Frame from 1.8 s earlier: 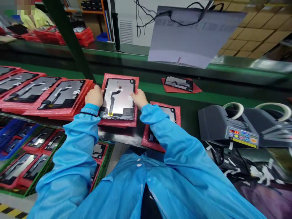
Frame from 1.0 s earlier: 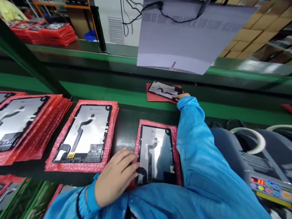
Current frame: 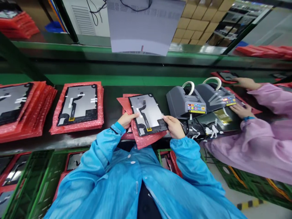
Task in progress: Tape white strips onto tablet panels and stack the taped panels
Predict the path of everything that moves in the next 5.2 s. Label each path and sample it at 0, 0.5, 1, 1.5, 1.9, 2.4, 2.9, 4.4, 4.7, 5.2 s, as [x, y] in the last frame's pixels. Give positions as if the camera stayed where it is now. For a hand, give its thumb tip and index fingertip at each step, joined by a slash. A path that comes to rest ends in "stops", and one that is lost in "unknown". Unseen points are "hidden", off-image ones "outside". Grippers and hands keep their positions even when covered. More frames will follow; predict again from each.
tablet panel with flex cable: [147, 114] [141, 112] [139, 113] [138, 116] stops
red bubble wrap sleeve: [141, 123] [138, 118] stops
white tape strip: hidden hidden hidden [194, 117] [150, 105] [136, 106] [135, 106] hidden hidden hidden
white tape strip: hidden hidden hidden hidden hidden hidden hidden [192, 116] [178, 117] [153, 113]
white tape strip: hidden hidden hidden hidden hidden hidden hidden [204, 117] [193, 111] [165, 105]
left hand: [141, 114]/[140, 110] [124, 104]/[122, 105] [123, 107]/[124, 108] [132, 111]/[136, 111] [136, 116]/[139, 111] [137, 118]/[138, 112] [136, 118]/[139, 112] [149, 113]/[149, 109] [158, 114]/[158, 111] [152, 111]/[148, 114]
right hand: [162, 115]/[162, 120] [154, 114]/[155, 119] [150, 117]/[152, 121] [195, 115]/[192, 121] [151, 106]/[153, 110] [139, 107]/[138, 110] [137, 107]/[139, 109] [196, 114]/[202, 119] [180, 116]/[191, 115] [156, 112]/[164, 109]

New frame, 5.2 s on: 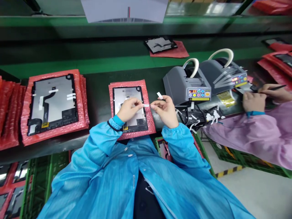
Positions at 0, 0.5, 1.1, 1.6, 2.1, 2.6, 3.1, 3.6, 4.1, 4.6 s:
tablet panel with flex cable: [130, 109] [130, 109] [130, 109] [130, 109] [130, 109] [130, 109] [130, 109] [130, 111] [106, 102] [51, 106]
red bubble wrap sleeve: [131, 111] [131, 111] [131, 111] [131, 111] [131, 111] [131, 111] [131, 111] [131, 113] [110, 109] [55, 111]
white tape strip: hidden hidden hidden hidden hidden hidden hidden [129, 99] [100, 80] [53, 91]
white tape strip: [146, 106] [143, 108] [142, 109] [142, 108] [142, 108] [142, 108] [142, 108] [142, 108] [131, 94] [73, 101]
white tape strip: [160, 96] [151, 97] [150, 98] [144, 104] [142, 105] [141, 106] [143, 106] [141, 107] [126, 92] [70, 99]
left hand: [144, 104]/[141, 108] [141, 106]/[138, 110] [141, 108]/[138, 111] [141, 101]/[139, 103] [139, 102]/[137, 106] [139, 103]/[137, 107] [139, 105]/[138, 104] [113, 110]/[112, 113] [81, 104]/[82, 109] [27, 111]/[29, 109]
right hand: [150, 105]/[160, 99] [144, 107]/[152, 100] [144, 109]/[150, 101] [144, 102]/[144, 107] [144, 104]/[145, 105] [143, 105]/[144, 107] [147, 110]/[141, 107] [146, 105]/[147, 107] [111, 89]/[112, 73] [69, 99]/[81, 101]

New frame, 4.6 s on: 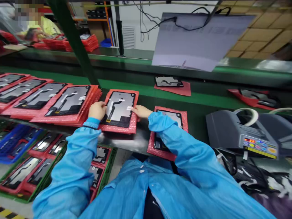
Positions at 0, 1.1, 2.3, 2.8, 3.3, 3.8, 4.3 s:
tablet panel with flex cable: [169, 82] [157, 79] [190, 128] [174, 130] [169, 133] stops
red bubble wrap sleeve: [173, 88] [158, 84] [167, 139] [170, 135] stops
white tape strip: hidden hidden hidden hidden [247, 156] [194, 128] [168, 122]
left hand: [106, 107]/[106, 106] [153, 118]/[151, 116] [156, 122]/[155, 123] [154, 119]/[155, 123] [153, 119]/[151, 119] [165, 130]/[169, 127] [166, 133]/[169, 128]
right hand: [128, 107]/[133, 111] [165, 81]/[168, 79] [210, 135]/[204, 137] [191, 134]/[188, 139] [243, 152]/[234, 158] [198, 128]/[197, 133] [170, 122]/[169, 125]

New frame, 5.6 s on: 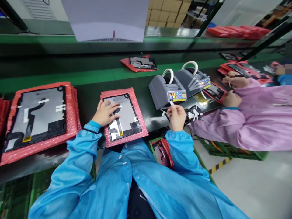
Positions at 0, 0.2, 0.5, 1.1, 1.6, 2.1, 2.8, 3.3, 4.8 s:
tablet panel with flex cable: [143, 63] [143, 63] [136, 61] [118, 71] [115, 73] [118, 85] [124, 108] [123, 112] [123, 112]
red bubble wrap sleeve: [136, 65] [136, 65] [130, 63] [109, 71] [104, 74] [105, 82] [121, 119] [123, 116] [123, 116]
white tape strip: [172, 104] [142, 78] [134, 69] [121, 54] [126, 62] [133, 75] [145, 99] [131, 99] hidden
left hand: [119, 114]/[119, 107] [118, 106]/[118, 102] [105, 100]/[108, 99] [110, 94]/[106, 92] [117, 86]/[114, 84] [123, 92]/[117, 89] [119, 147]/[114, 139] [113, 115]/[115, 113] [121, 113]/[122, 103]
right hand: [171, 103]/[170, 107] [135, 90]/[138, 81] [138, 67]/[138, 61] [121, 69]/[123, 59] [121, 72]/[127, 64] unknown

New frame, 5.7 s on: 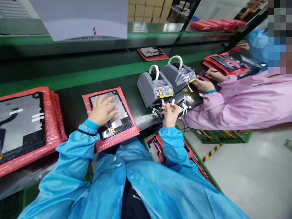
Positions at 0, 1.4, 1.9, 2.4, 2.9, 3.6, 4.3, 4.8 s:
tablet panel with flex cable: [111, 114] [111, 114] [111, 114] [111, 114] [111, 114] [111, 114] [112, 113] [89, 116]
red bubble wrap sleeve: [111, 119] [111, 119] [111, 119] [111, 119] [111, 119] [111, 119] [113, 117] [90, 120]
white tape strip: hidden hidden hidden hidden hidden hidden [107, 104] [84, 100]
white tape strip: [163, 102] [126, 108] [125, 109] [124, 109] [123, 108] [123, 108] [123, 108] [105, 106]
white tape strip: [173, 102] [130, 96] [128, 98] [123, 102] [122, 105] [122, 107] [122, 105] [105, 101]
left hand: [117, 110]/[118, 106] [122, 108]/[120, 112] [122, 109]/[120, 113] [119, 102]/[118, 103] [119, 104]/[118, 108] [120, 107]/[119, 111] [91, 120]/[92, 123] [61, 118]/[65, 119]
right hand: [168, 102]/[171, 105] [126, 107]/[131, 100] [125, 109]/[130, 101] [124, 100]/[127, 106] [124, 103]/[126, 105] [122, 107]/[126, 108] [123, 103]/[126, 105] [97, 102]/[101, 99]

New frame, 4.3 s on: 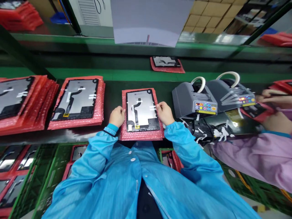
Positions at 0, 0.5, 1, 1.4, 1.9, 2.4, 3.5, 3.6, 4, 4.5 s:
tablet panel with flex cable: [143, 110] [130, 106] [78, 99] stops
red bubble wrap sleeve: [142, 114] [129, 110] [80, 104] [75, 104] stops
tablet panel with flex cable: [166, 61] [166, 61] [166, 61] [166, 61] hidden hidden [158, 107] [157, 106] [141, 113] [149, 118]
red bubble wrap sleeve: [167, 66] [167, 66] [167, 66] [167, 66] hidden hidden [136, 118] [135, 118] [139, 120] [142, 123]
white tape strip: [140, 102] [128, 92] [82, 89] stops
white tape strip: [153, 109] [144, 102] [93, 97] stops
white tape strip: [153, 106] [144, 98] [94, 95] stops
left hand: [123, 111]/[123, 113] [107, 101]/[109, 103] [60, 96]/[57, 101] [134, 113]/[136, 111] [133, 114]/[137, 110] [128, 98]/[127, 96] [129, 111]/[128, 109] [129, 110]/[128, 108] [124, 111]/[124, 104] [131, 109]/[129, 111]
right hand: [154, 105]/[156, 108] [140, 96]/[141, 95] [98, 91]/[101, 90] [164, 69]/[166, 68] unknown

